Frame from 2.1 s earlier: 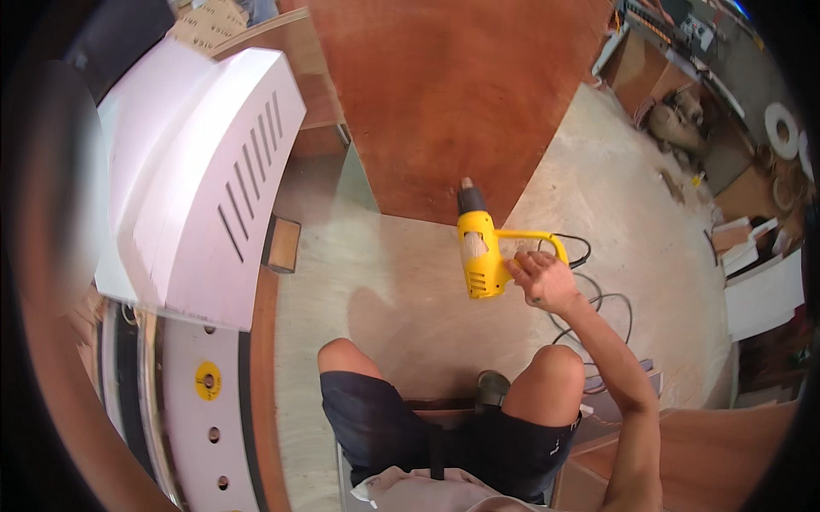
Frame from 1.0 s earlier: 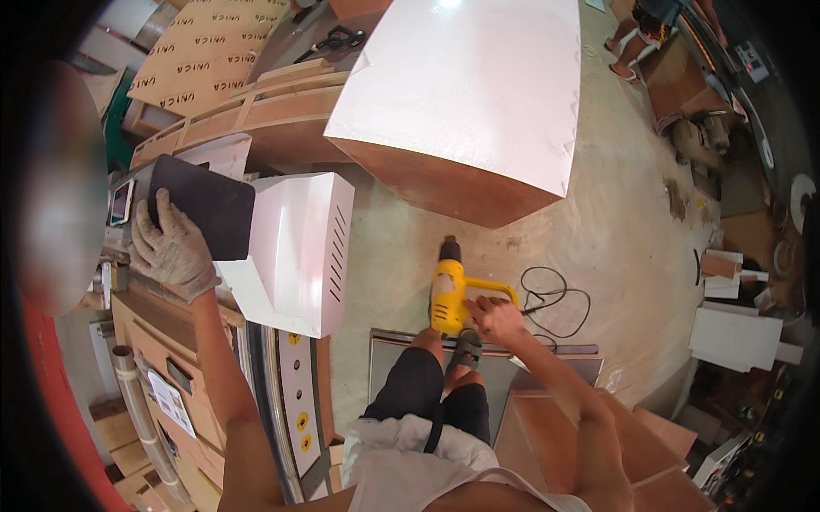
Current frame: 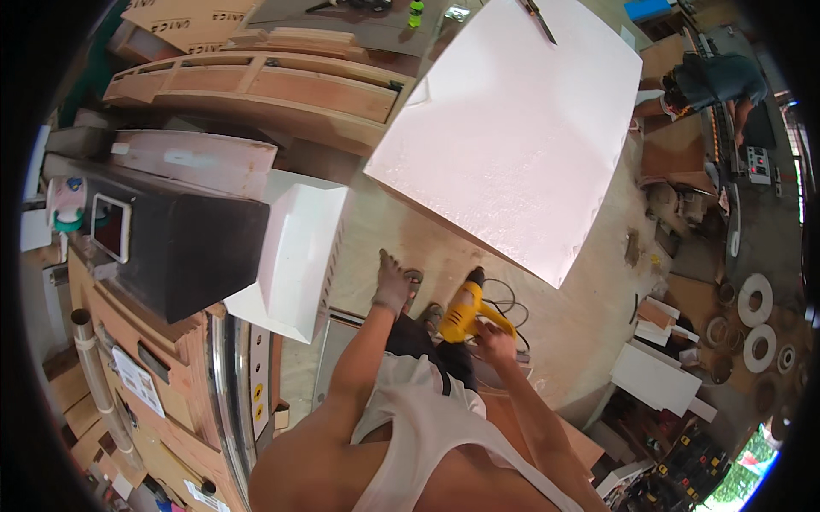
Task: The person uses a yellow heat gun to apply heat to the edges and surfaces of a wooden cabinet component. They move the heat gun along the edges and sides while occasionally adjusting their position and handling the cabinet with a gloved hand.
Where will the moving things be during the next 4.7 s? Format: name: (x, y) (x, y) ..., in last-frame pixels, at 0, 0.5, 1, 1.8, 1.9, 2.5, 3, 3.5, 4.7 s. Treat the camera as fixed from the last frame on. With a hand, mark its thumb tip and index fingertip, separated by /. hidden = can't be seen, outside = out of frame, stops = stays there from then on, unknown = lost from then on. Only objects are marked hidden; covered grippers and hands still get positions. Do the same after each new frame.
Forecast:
yellow heat gun: (464, 308) (561, 397) (621, 340) (637, 137) (630, 121) (615, 72) (597, 62) (602, 73) (525, 21)
left hand: (384, 250)/(388, 247) (425, 214)/(440, 211) (395, 237)/(400, 241) (499, 264)/(489, 265) (508, 251)/(498, 252) (527, 221)/(518, 216) (570, 134)/(543, 142) (593, 119)/(577, 142) (592, 143)/(577, 159)
right hand: (477, 340)/(476, 322) (548, 430)/(564, 419) (609, 376)/(622, 364) (635, 153)/(635, 152) (630, 137)/(630, 136) (634, 91)/(625, 87) (621, 75)/(609, 71) (623, 82)/(611, 79) (548, 31)/(538, 29)

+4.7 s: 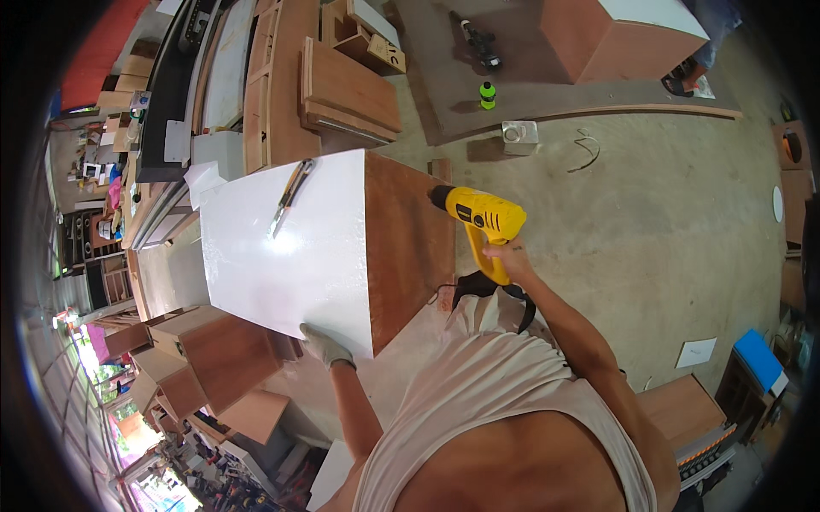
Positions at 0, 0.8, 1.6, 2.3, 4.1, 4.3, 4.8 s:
yellow heat gun: (482, 214) (474, 247) (492, 251) (500, 232) (643, 206) (640, 206) (643, 213)
left hand: (302, 322)/(310, 317) (343, 294)/(312, 307) (343, 265)/(318, 283) (342, 260)/(321, 273) (439, 187)/(425, 179) (442, 187)/(428, 179) (445, 192)/(430, 186)
right hand: (486, 248)/(486, 234) (519, 255)/(495, 250) (532, 247)/(511, 251) (538, 232)/(524, 225) (623, 214)/(623, 213) stops

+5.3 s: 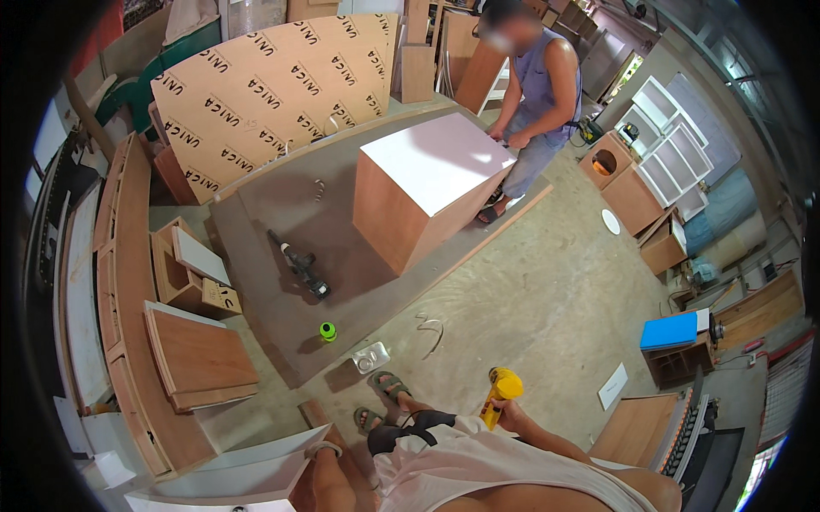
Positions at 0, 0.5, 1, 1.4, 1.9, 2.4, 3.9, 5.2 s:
yellow heat gun: (504, 385) (507, 392) (495, 348) (440, 323) (424, 380) (422, 384) (414, 373) (415, 376)
left hand: (336, 442)/(320, 439) (356, 445)/(343, 447) (386, 463)/(382, 466) (426, 484)/(422, 479) (452, 460)/(451, 459) stops
right hand: (489, 400)/(487, 401) (497, 401)/(492, 397) (490, 358)/(485, 359) (448, 342)/(445, 339) (446, 369)/(437, 370) (439, 377)/(435, 373) stops

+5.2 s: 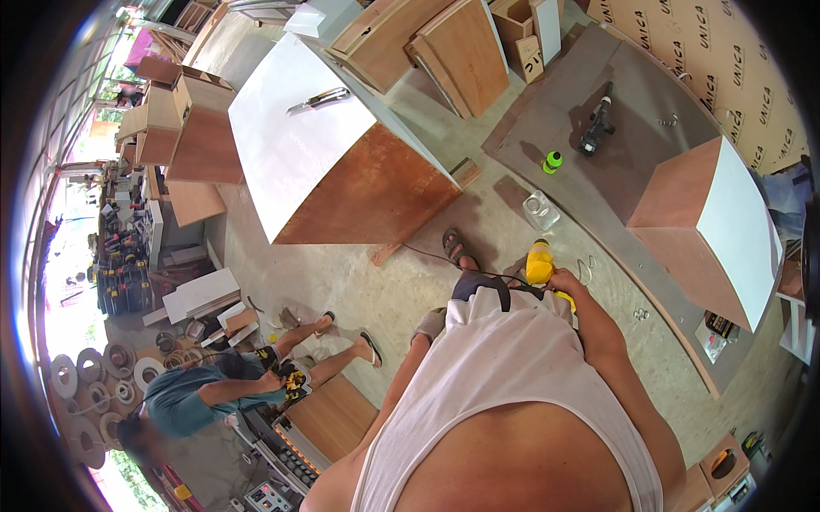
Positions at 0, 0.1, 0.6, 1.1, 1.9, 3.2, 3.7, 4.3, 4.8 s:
yellow heat gun: (539, 264) (539, 264) (539, 264) (527, 279) (501, 322) (511, 328) (533, 311) (556, 253) (506, 251)
left hand: (448, 309)/(449, 309) (448, 309)/(449, 310) (447, 312)/(446, 311) (454, 241)/(442, 220) (471, 223)/(460, 199) (446, 225)/(433, 208) (436, 274)/(430, 277) (427, 311)/(423, 312) (281, 203)/(267, 199)
right hand: (542, 289)/(549, 282) (542, 289)/(549, 283) (541, 291)/(548, 284) (530, 307)/(534, 297) (495, 342)/(500, 336) (505, 349)/(509, 344) (533, 336)/(536, 328) (550, 268)/(552, 267) (506, 280)/(509, 269)

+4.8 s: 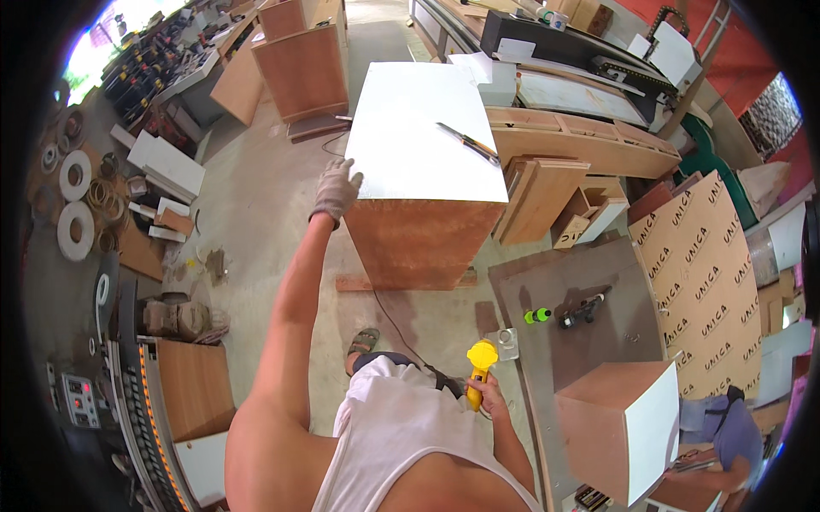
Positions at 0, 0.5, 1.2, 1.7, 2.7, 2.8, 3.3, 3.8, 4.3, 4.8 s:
yellow heat gun: (482, 358) (435, 316) (487, 317) (357, 298) (374, 284) (388, 283) (455, 281) (468, 287) (482, 284) (428, 279)
left hand: (359, 176)/(348, 161) (391, 186)/(389, 165) (393, 176)/(388, 160) (395, 171)/(389, 158) (388, 166)/(391, 159) (388, 166)/(390, 159) (364, 159)/(357, 148) (328, 327)/(328, 335) (341, 378)/(338, 379) (335, 355)/(334, 354)
right hand: (469, 380)/(473, 373) (417, 347)/(427, 335) (463, 341)/(469, 333) (353, 338)/(372, 320) (383, 323)/(388, 302) (395, 322)/(401, 303) (464, 318)/(471, 298) (484, 318)/(484, 299) (498, 318)/(502, 299) (454, 309)/(454, 290)

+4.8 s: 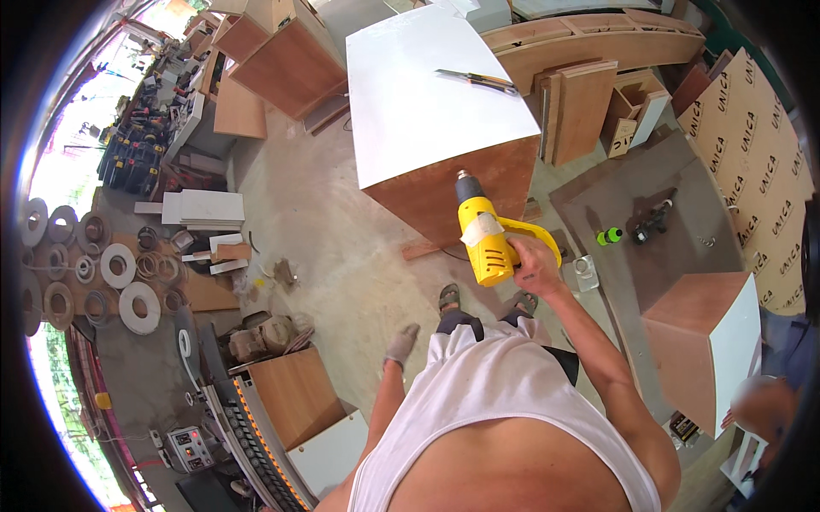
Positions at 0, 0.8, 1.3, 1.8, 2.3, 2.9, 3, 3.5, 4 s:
yellow heat gun: (484, 234) (434, 256) (527, 233) (421, 269) (498, 240) (480, 248) (456, 256) (465, 256) (488, 248)
left hand: (418, 326)/(418, 325) (376, 310)/(377, 311) (400, 327)/(401, 327) (385, 324)/(387, 327) (396, 334)/(398, 336) (415, 330)/(417, 334) (417, 339)/(418, 343) (400, 338)/(401, 342) (396, 316)/(397, 319)
right hand: (519, 259)/(514, 240) (462, 285)/(454, 265) (533, 266)/(541, 248) (453, 289)/(444, 272) (516, 271)/(516, 250) (500, 273)/(496, 252) (482, 276)/(473, 257) (491, 278)/(483, 259) (505, 276)/(504, 256)

